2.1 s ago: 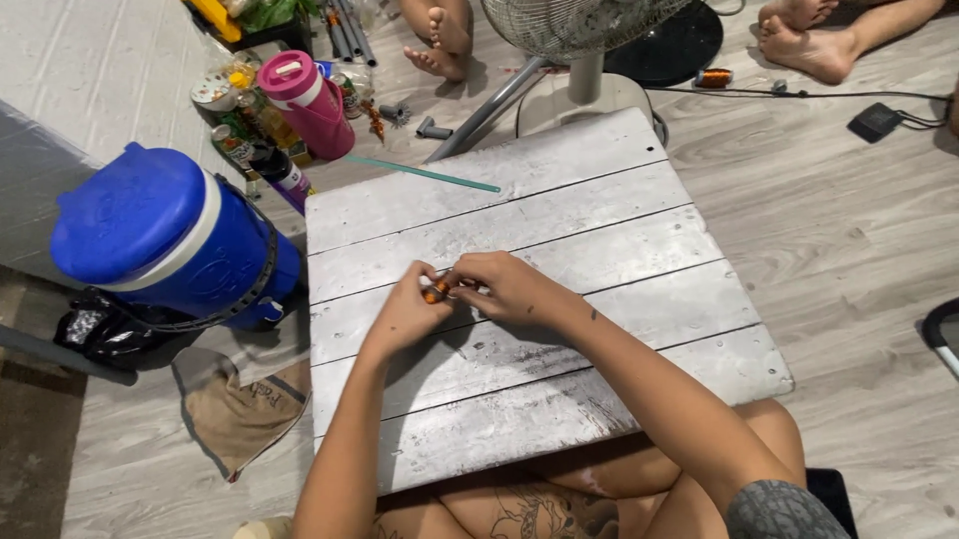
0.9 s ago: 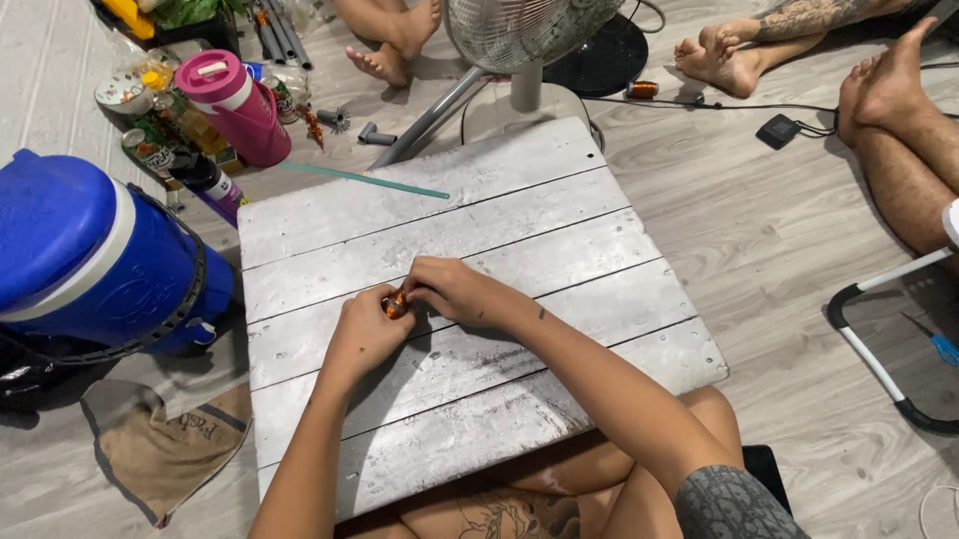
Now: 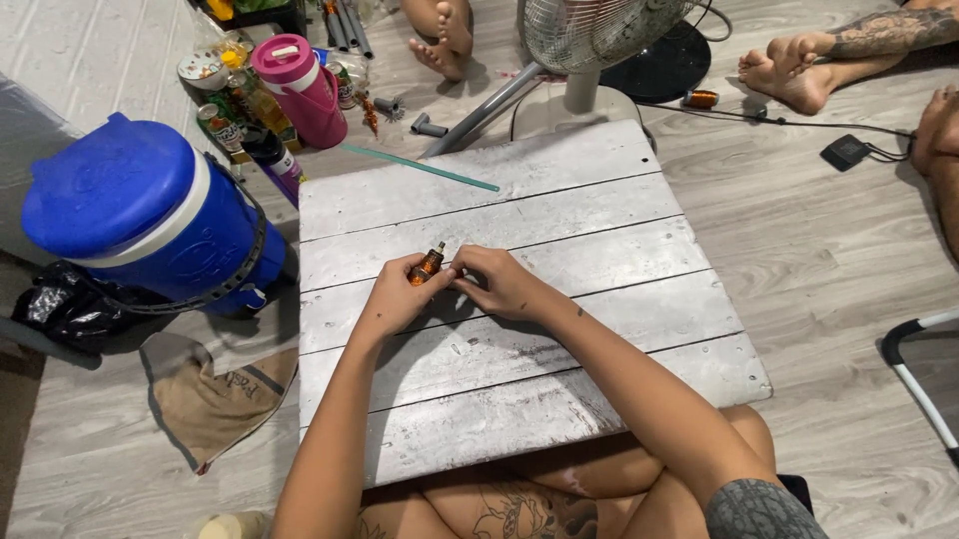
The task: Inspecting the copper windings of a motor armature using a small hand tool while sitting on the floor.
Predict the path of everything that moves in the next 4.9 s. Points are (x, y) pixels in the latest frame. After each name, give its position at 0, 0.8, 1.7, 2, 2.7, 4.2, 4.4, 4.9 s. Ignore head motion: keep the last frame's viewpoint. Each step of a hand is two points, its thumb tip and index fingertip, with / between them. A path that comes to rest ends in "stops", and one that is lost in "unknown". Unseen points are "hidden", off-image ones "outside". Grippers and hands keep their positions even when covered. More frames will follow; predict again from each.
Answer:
copper-wound motor armature: (424, 269) (392, 253) (298, 274) (286, 271) (430, 247) (428, 262) (436, 275) (455, 287)
thin metal rod with copper wire wound on one end: hidden (426, 287) (564, 232) (579, 216) stops
left hand: (452, 277)/(441, 284) (402, 245)/(410, 255) (275, 234)/(293, 242) (266, 232)/(284, 241) (450, 248)/(445, 268) (445, 275)/(436, 278) (450, 292)/(446, 291) (469, 304)/(452, 308)
right hand: (454, 281)/(457, 280) (465, 286)/(462, 281) (574, 234)/(577, 232) (588, 221)/(589, 219) (469, 255)/(466, 249) (465, 279)/(469, 277) (466, 283)/(468, 285) (466, 257)/(468, 256)

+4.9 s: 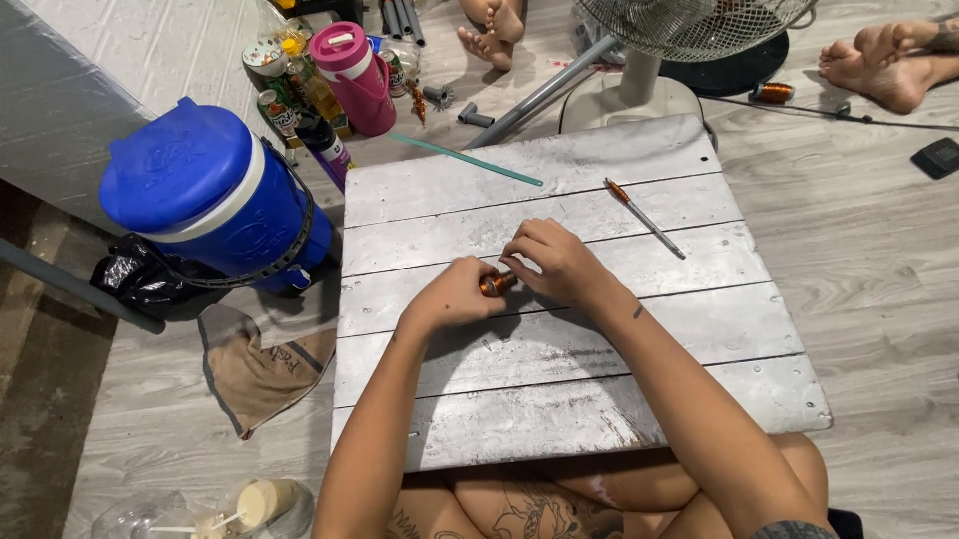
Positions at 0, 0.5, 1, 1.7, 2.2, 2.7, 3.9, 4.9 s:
copper-wound motor armature: (494, 284) (457, 247) (451, 242) (497, 298) (476, 258) (482, 278) (479, 276) (488, 285)
left hand: (508, 302)/(491, 306) (472, 259)/(463, 264) (470, 256)/(465, 261) (512, 322)/(489, 322) (495, 277)/(478, 287) (499, 302)/(488, 303) (499, 300)/(485, 303) (499, 306)/(481, 308)
right hand: (507, 256)/(509, 254) (497, 268)/(495, 265) (497, 258)/(499, 258) (503, 267)/(506, 264) (499, 270)/(498, 270) (505, 272)/(504, 274) (502, 272)/(506, 275) (511, 258)/(511, 260)

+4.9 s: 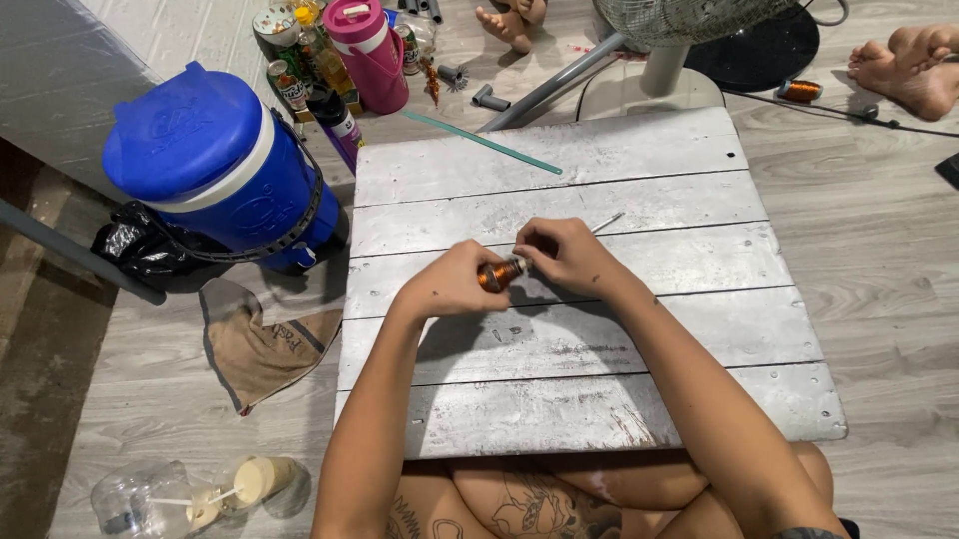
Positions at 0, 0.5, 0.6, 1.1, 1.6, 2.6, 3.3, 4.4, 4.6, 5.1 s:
copper-wound motor armature: (498, 275) (489, 247) (485, 244) (500, 281) (499, 258) (501, 267) (510, 282) (512, 281) (489, 245) (500, 287)
left hand: (507, 298)/(489, 299) (497, 268)/(485, 273) (498, 264)/(483, 268) (514, 300)/(495, 300) (505, 279)/(495, 281) (511, 286)/(493, 278) (521, 300)/(503, 294) (508, 301)/(500, 294) (502, 265)/(487, 265) (508, 304)/(490, 307)
right hand: (522, 250)/(522, 251) (516, 259)/(513, 255) (516, 253)/(512, 251) (519, 249)/(515, 243) (511, 255)/(514, 253) (517, 256)/(521, 256) (524, 240)/(526, 238) (517, 245)/(521, 244) (510, 267)/(516, 263) (518, 245)/(519, 244)

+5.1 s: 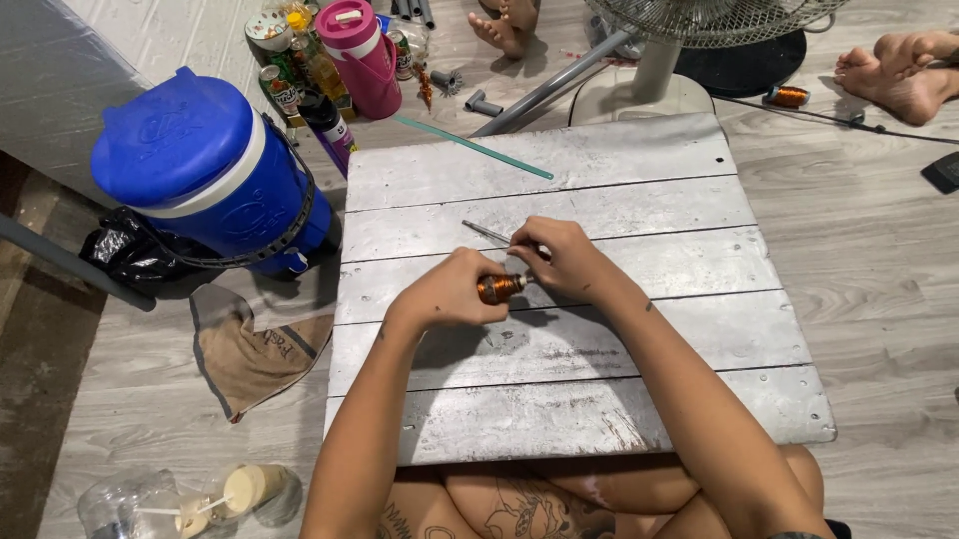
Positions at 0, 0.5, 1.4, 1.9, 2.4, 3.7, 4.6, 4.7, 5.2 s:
copper-wound motor armature: (498, 287) (481, 250) (491, 267) (486, 250) (470, 242) (368, 236) (372, 233) (379, 230) (447, 245)
thin metal rod with copper wire wound on one end: (496, 237) (496, 237) (496, 237) (496, 237) (496, 237) (575, 221) (605, 202) (602, 187) (606, 203)
left hand: (506, 305)/(487, 308) (491, 269)/(480, 275) (505, 293)/(486, 288) (492, 268)/(486, 271) (497, 238)/(486, 261) (344, 193)/(365, 208) (348, 189)/(364, 203) (359, 187)/(374, 203) (457, 207)/(461, 227)
right hand: (515, 246)/(517, 245) (509, 267)/(516, 264) (503, 263)/(512, 261) (511, 255)/(514, 256) (514, 254)/(514, 258) (592, 234)/(580, 200) (614, 212)/(593, 174) (622, 213)/(594, 185) (556, 208)/(551, 173)

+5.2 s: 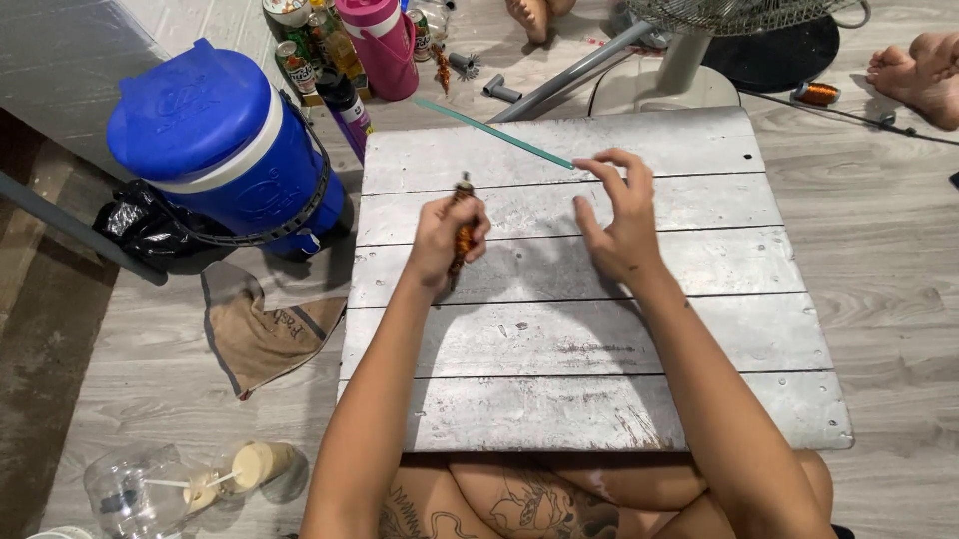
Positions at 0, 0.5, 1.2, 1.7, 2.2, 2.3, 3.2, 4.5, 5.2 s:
copper-wound motor armature: (462, 234) (507, 242) (506, 242) (496, 236) (484, 229) (495, 232) (495, 233) (500, 234) (517, 236)
thin metal rod with copper wire wound on one end: (630, 195) (636, 219) stops
left hand: (474, 194)/(477, 215) (533, 255)/(518, 260) (514, 259)/(508, 262) (516, 229)/(509, 251) (495, 196)/(503, 211) (499, 200)/(508, 214) (483, 196)/(503, 205) (481, 199)/(510, 208) (523, 215)/(539, 223)
right hand: (575, 200)/(572, 163) (539, 245)/(537, 245) (532, 253)/(531, 247) (534, 244)/(532, 240) (518, 250)/(497, 238) (515, 255)/(487, 253) (501, 261)/(495, 259) (511, 267)/(524, 208) (514, 255)/(506, 235)

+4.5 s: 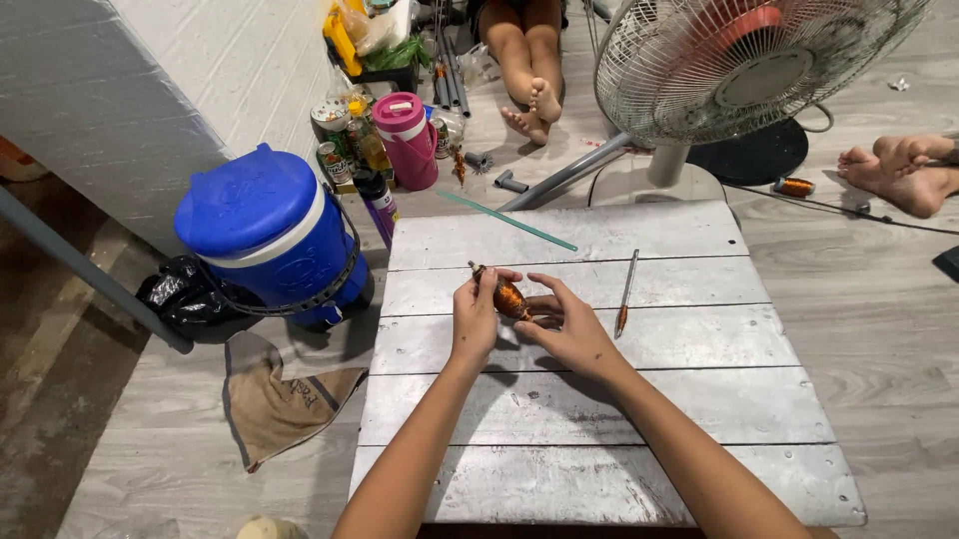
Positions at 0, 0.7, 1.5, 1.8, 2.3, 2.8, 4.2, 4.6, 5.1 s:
copper-wound motor armature: (508, 299) (523, 302) (532, 299) (531, 296) (528, 294) (528, 286) (528, 291) (524, 284) (521, 292)
left hand: (491, 269)/(517, 276) (528, 282)/(543, 289) (525, 278)/(535, 284) (520, 280)/(531, 292) (517, 281)/(529, 287) (515, 270)/(533, 267) (515, 274)/(530, 271) (514, 297)/(527, 270) (506, 283)/(517, 282)
right hand: (518, 329)/(529, 276) (521, 318)/(514, 301) (528, 314)/(530, 276) (530, 314)/(531, 273) (533, 310)/(533, 271) (543, 292)/(541, 259) (527, 308)/(528, 271) stops

